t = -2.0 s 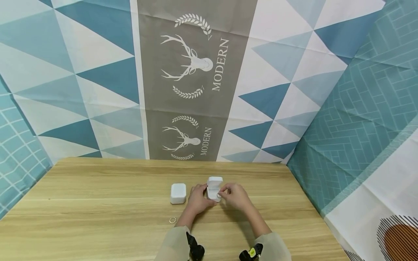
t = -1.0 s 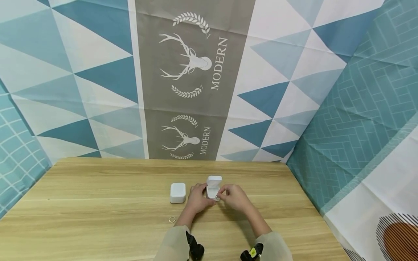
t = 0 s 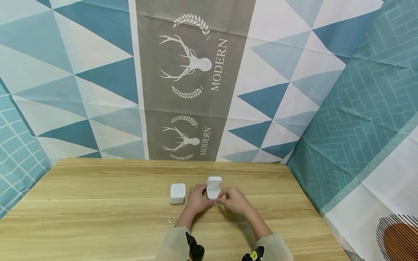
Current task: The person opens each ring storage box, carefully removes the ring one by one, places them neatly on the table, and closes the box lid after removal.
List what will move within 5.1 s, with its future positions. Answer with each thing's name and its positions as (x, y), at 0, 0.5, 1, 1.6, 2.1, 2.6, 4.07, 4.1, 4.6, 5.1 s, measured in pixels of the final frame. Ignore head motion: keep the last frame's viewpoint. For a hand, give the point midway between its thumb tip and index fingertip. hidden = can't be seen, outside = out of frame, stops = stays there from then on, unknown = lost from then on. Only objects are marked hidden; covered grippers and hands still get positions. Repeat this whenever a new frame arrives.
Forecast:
small metal ring: (217, 203) (216, 206) (216, 208) (214, 210) (213, 211) (212, 213) stops
right hand: (214, 202) (213, 204) (212, 207) (210, 209) (209, 210) (208, 212) (207, 215) stops

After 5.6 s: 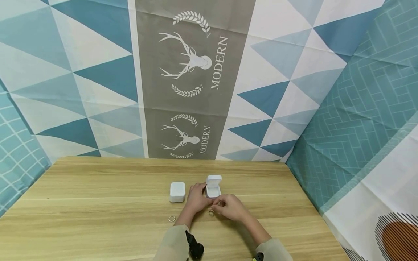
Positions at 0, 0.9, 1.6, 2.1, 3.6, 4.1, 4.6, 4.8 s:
right hand: (208, 210) (214, 204) (219, 196) (220, 190) (216, 177) (213, 177) stops

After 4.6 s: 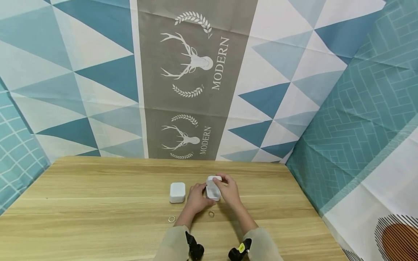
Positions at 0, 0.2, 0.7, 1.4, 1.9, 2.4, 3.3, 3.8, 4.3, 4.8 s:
right hand: (211, 178) (211, 178) (211, 179) (211, 180) (211, 181) (211, 182) (212, 184) stops

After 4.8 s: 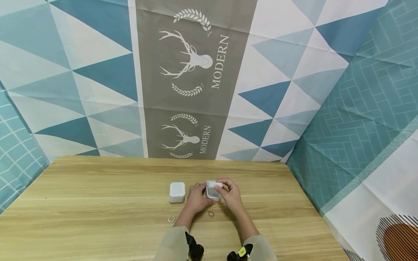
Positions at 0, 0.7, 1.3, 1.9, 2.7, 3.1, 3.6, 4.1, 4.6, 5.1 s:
right hand: (211, 186) (212, 187) (211, 188) (211, 188) (211, 189) (212, 190) (212, 191) (212, 193) stops

